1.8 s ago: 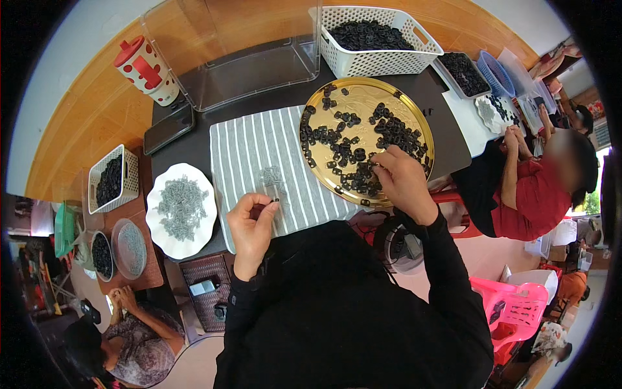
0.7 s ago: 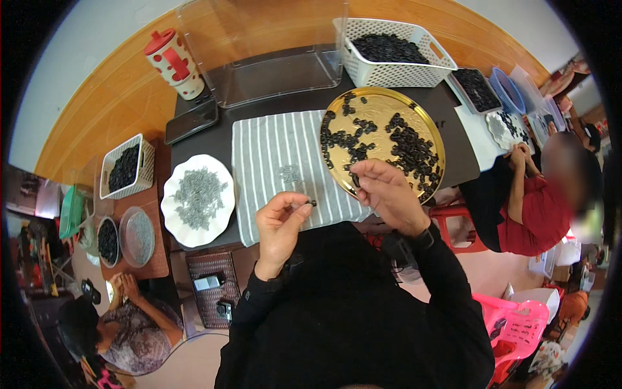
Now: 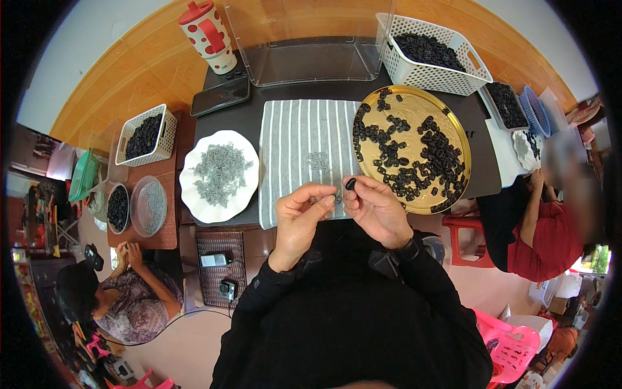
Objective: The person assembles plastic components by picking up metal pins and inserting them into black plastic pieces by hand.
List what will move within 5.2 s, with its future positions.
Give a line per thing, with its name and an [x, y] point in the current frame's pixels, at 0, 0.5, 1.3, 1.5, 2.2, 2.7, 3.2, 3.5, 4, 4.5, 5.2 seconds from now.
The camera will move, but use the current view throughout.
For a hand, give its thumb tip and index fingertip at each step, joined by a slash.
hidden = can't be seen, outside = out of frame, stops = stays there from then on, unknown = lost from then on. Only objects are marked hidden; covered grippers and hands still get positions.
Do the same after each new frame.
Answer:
small black plastic insert: [337, 197] [342, 202] [340, 201] [341, 201] [340, 201] [343, 202] [344, 207] [344, 209] [351, 212] [451, 37] hidden
black oval plastic shell: [351, 184] [353, 185] [341, 192] [341, 191] [340, 198] [343, 200] [344, 205] [344, 208] [351, 211] [451, 37] hidden
left hand: [331, 200]/[334, 188] [336, 202]/[337, 187] [335, 203]/[335, 185] [335, 202]/[336, 186] [335, 206]/[334, 188] [338, 210]/[338, 190] [340, 212]/[341, 198] [341, 214]/[341, 199] [340, 218]/[341, 196] outside [351, 367]/[346, 360]
right hand: [361, 186]/[346, 180] [359, 186]/[350, 180] [349, 192]/[342, 186] [348, 193]/[343, 186] [344, 210]/[340, 190] [346, 210]/[342, 191] [347, 212]/[346, 196] [348, 212]/[346, 197] [356, 221]/[352, 210] [465, 39]/[460, 38] [399, 128]/[398, 120]

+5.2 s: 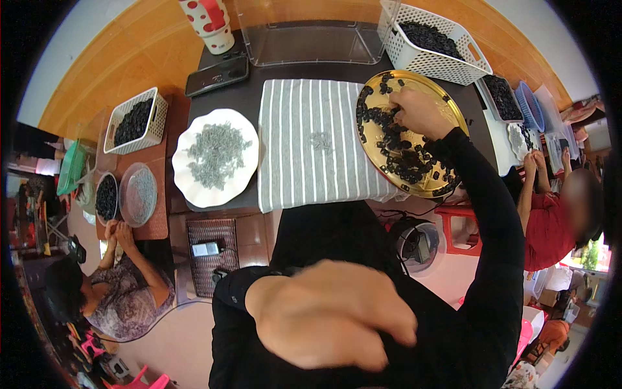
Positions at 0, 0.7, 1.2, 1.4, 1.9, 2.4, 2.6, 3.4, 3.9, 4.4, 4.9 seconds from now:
black oval plastic shell: hidden [336, 181] [316, 174] [315, 172] [312, 168] [312, 168] [312, 168] [312, 168] [312, 168] [309, 169] [334, 172]
small black plastic insert: hidden hidden hidden hidden [354, 177] [309, 181] [310, 185] [323, 192] [319, 194] [304, 191] [311, 194]
left hand: [385, 356]/[380, 349] [335, 186]/[339, 177] [314, 176]/[316, 169] [312, 175]/[314, 166] [340, 193]/[342, 175] [306, 189]/[310, 181] [302, 189]/[306, 182] [317, 193]/[317, 174] [317, 202]/[316, 184] [298, 194]/[296, 174] [306, 195]/[307, 178]
right hand: [400, 113]/[399, 105] [357, 185]/[356, 178] [412, 131]/[408, 127] [408, 134]/[410, 129] [358, 184]/[360, 178] [338, 192]/[337, 187] [338, 179]/[338, 177] [330, 186]/[325, 174] [325, 195]/[316, 183] [319, 174]/[321, 170] [343, 173]/[340, 165]

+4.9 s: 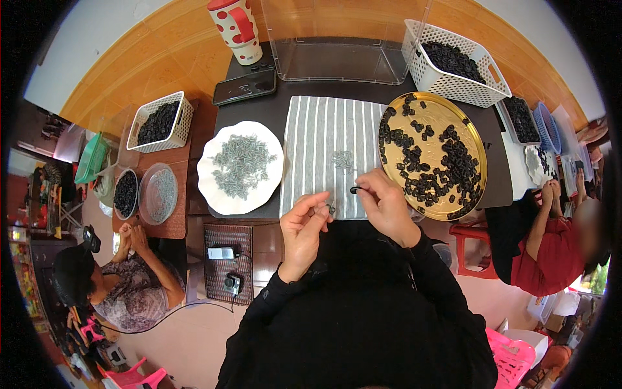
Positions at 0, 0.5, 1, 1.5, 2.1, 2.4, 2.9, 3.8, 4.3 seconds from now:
small black plastic insert: [331, 209] [330, 208] [334, 208] [347, 204] [348, 206] [349, 208] [348, 205] [346, 205] [332, 199]
left hand: [326, 210]/[329, 194] [325, 209]/[327, 193] [328, 209]/[331, 193] [342, 209]/[346, 191] [341, 207]/[343, 190] [342, 207]/[344, 191] [340, 205]/[343, 190] [343, 213]/[345, 195] [325, 201]/[330, 188]
right hand: [363, 191]/[362, 183] [374, 185]/[370, 178] [355, 201]/[354, 194] [358, 195]/[352, 190] [357, 199]/[351, 190] [355, 204]/[349, 194] [358, 198]/[353, 192] [351, 205]/[347, 197] [362, 198]/[360, 188]

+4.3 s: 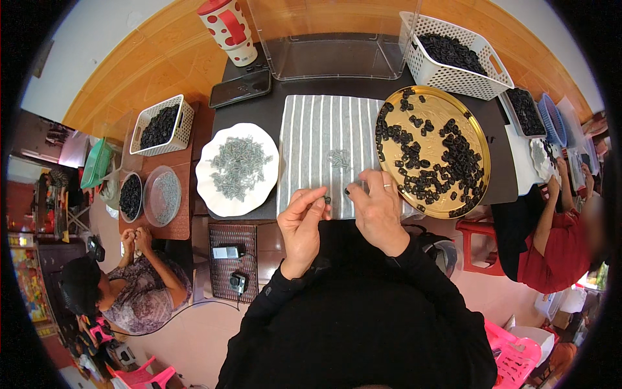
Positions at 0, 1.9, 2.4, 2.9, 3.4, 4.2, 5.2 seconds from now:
black oval plastic shell: [347, 192] [346, 202] [347, 207] [348, 206] [348, 211] hidden hidden
small black plastic insert: [328, 199] [346, 205] [346, 208] [348, 208] [348, 212] hidden hidden
left hand: [321, 201]/[325, 188] [340, 212]/[341, 190] [341, 217]/[342, 197] [342, 216]/[343, 196] [345, 219]/[344, 201] [332, 214]/[332, 195] [337, 213]/[338, 198]
right hand: [359, 197]/[357, 187] [349, 212]/[347, 194] [351, 214]/[350, 196] [352, 214]/[351, 196] [352, 215]/[351, 202] [434, 138]/[431, 136] [396, 142]/[401, 138]

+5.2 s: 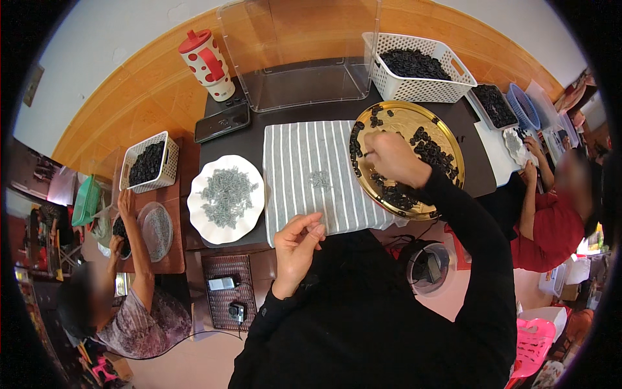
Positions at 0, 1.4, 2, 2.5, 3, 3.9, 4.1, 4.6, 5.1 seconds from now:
black oval plastic shell: hidden hidden [310, 209] [310, 209] [310, 209] [310, 209] [310, 209] [310, 207] [332, 209]
small black plastic insert: hidden hidden [333, 225] [324, 221] [326, 222] [327, 224] [324, 224] [301, 228] [309, 226]
left hand: [322, 228]/[321, 214] [315, 217]/[313, 206] [331, 229]/[334, 218] [320, 222]/[322, 211] [322, 224]/[322, 210] [326, 230]/[324, 215] [323, 228]/[319, 214] [298, 231]/[294, 216] [305, 230]/[303, 214]
right hand: [370, 157]/[374, 152] [376, 177]/[375, 174] [341, 228]/[336, 223] [350, 205]/[347, 200] [329, 218]/[328, 217] [331, 222]/[333, 223] [327, 224]/[328, 226] [319, 211]/[322, 207] [343, 209]/[339, 207]

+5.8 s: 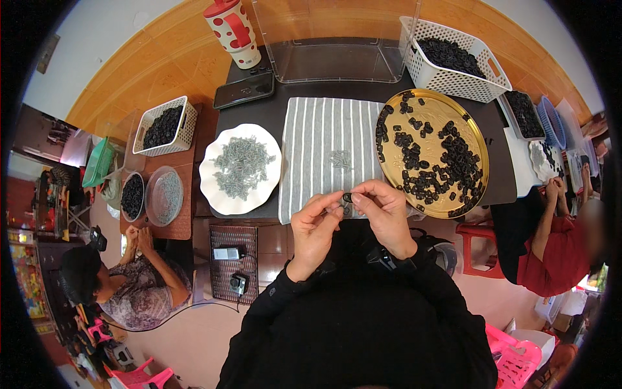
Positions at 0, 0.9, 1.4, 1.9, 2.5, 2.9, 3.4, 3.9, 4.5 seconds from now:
black oval plastic shell: [348, 197] [346, 201] [349, 206] [352, 214] hidden hidden hidden hidden hidden
small black plastic insert: [345, 205] [346, 206] [349, 208] [352, 215] hidden hidden hidden hidden hidden
left hand: [342, 212]/[344, 192] [340, 211]/[340, 192] [344, 215]/[344, 195] [348, 221]/[351, 206] [342, 212]/[342, 191] [337, 213]/[339, 196] [339, 213]/[340, 196] stops
right hand: [355, 197]/[352, 194] [348, 212]/[350, 196] [352, 214]/[355, 201] [356, 218]/[357, 208] [469, 72]/[461, 64] [409, 143]/[407, 136] [388, 138]/[388, 132] [402, 136]/[399, 132] [397, 142]/[392, 134]

